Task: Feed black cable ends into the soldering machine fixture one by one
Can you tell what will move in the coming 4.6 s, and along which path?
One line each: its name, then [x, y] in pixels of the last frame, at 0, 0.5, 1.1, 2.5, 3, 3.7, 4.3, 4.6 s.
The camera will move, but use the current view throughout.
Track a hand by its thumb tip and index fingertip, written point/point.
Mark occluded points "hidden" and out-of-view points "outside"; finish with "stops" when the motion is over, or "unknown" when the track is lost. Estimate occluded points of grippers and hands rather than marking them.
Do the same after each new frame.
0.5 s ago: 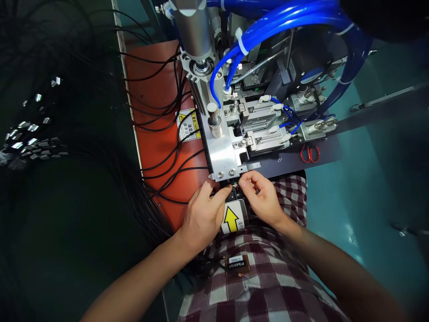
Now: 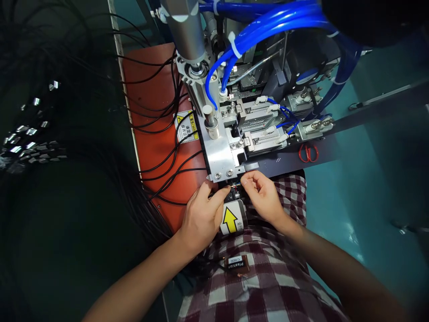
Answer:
black cable: [230, 187] [229, 186] [230, 186] [226, 188] [226, 188] [227, 186] [185, 171] [185, 171]
left hand: [220, 196]/[231, 188] [220, 196]/[231, 188] [220, 196]/[230, 188] [220, 196]/[231, 188] [219, 197]/[229, 188] [220, 202]/[231, 187] [204, 218]/[210, 195] [203, 217]/[209, 194]
right hand: [242, 179]/[241, 184] [241, 182]/[240, 187] [241, 182]/[241, 187] [235, 191]/[236, 197] [240, 184]/[241, 191] [238, 178]/[239, 187] [238, 179]/[239, 187] [255, 177]/[248, 182]

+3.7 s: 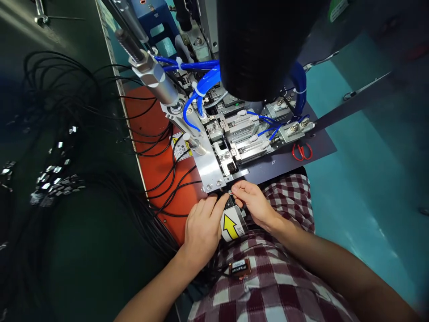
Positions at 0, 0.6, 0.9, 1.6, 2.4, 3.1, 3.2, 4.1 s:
black cable: [226, 194] [181, 197] stops
bundle of black cables: [137, 212] [137, 212] [137, 212] [137, 212] [137, 212] [137, 212] [137, 212] [127, 215]
left hand: [219, 210]/[227, 195] [206, 228]/[208, 206] [205, 227]/[208, 205] [192, 236]/[202, 227] [176, 277]/[188, 262] [171, 275]/[184, 261] [170, 277]/[182, 264] [159, 256]/[160, 244]
right hand: [231, 186]/[235, 194] [231, 187]/[235, 194] [248, 183]/[244, 188] [264, 195]/[264, 201] [205, 265]/[198, 267] [196, 275]/[194, 263] [193, 286]/[192, 269] [175, 241]/[178, 239]

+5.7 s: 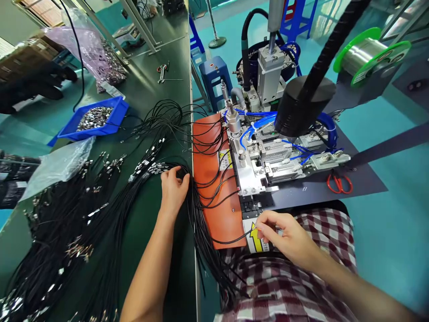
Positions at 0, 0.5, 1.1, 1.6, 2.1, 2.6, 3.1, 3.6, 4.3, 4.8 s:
black cable: [231, 241] [246, 220] [248, 219] [248, 220] [248, 218] [248, 218] [250, 220] stops
left hand: [190, 177]/[183, 168] [250, 221]/[254, 221] [255, 220]/[254, 222] [256, 219]/[252, 222] [252, 219]/[251, 217] [255, 218]/[253, 219] [255, 221]/[254, 220] [254, 222]/[254, 221] [255, 229]/[255, 226] [256, 225]/[256, 225]
right hand: [259, 224]/[263, 237] [261, 216]/[258, 218] [265, 214]/[263, 216] [255, 219]/[258, 220] [254, 219]/[258, 225] [260, 213]/[261, 217] [258, 217]/[259, 219] [259, 215]/[260, 216] [257, 217]/[260, 225] [257, 220]/[261, 225]

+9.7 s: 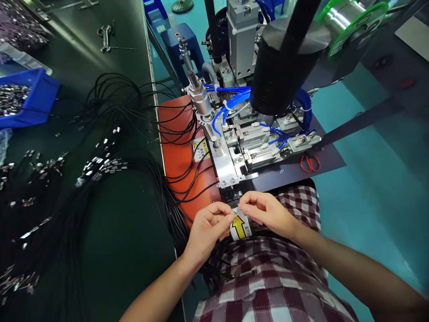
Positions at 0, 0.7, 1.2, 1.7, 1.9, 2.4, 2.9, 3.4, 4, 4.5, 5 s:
black cable: [230, 212] [232, 211] [236, 207] [237, 194] stops
left hand: [234, 214]/[232, 217] [237, 211]/[232, 212] [238, 207]/[239, 207] [230, 204]/[239, 195] [230, 204]/[238, 194] [229, 205]/[237, 195] [230, 205]/[237, 195] [229, 206]/[237, 195] [229, 204]/[236, 197] [223, 208]/[232, 196] [219, 207]/[226, 201]
right hand: [238, 208]/[241, 213] [241, 207]/[242, 214] [243, 200]/[247, 206] [242, 189]/[246, 196] [243, 190]/[246, 195] [244, 191]/[246, 196] [244, 190]/[243, 192] [242, 189]/[244, 194] [243, 189]/[243, 193] [241, 198]/[244, 201] [244, 192]/[245, 197]

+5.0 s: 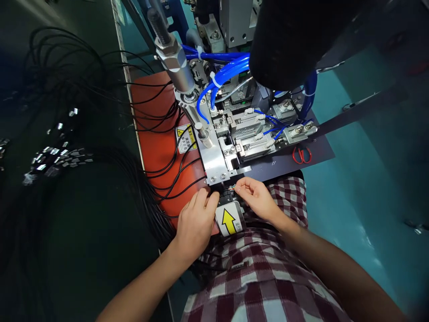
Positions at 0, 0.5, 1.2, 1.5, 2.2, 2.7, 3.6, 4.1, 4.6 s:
black cable: [225, 190] [225, 190] [228, 190] [221, 193] [180, 175] stops
black cable: hidden hidden hidden hidden hidden hidden hidden [161, 232] [187, 208]
left hand: [208, 203]/[216, 196] [209, 200]/[213, 197] [219, 202]/[227, 189] [203, 217]/[207, 196] [202, 214]/[198, 193] [177, 223]/[189, 219] [156, 258]/[173, 247] [152, 262]/[165, 254] [144, 226]/[166, 217]
right hand: [236, 187]/[237, 192] [232, 183]/[235, 189] [233, 183]/[235, 189] [233, 184]/[234, 189] [254, 181]/[250, 184] [269, 187]/[268, 191] [205, 251]/[193, 255] [176, 249]/[179, 259] [223, 213]/[220, 223]

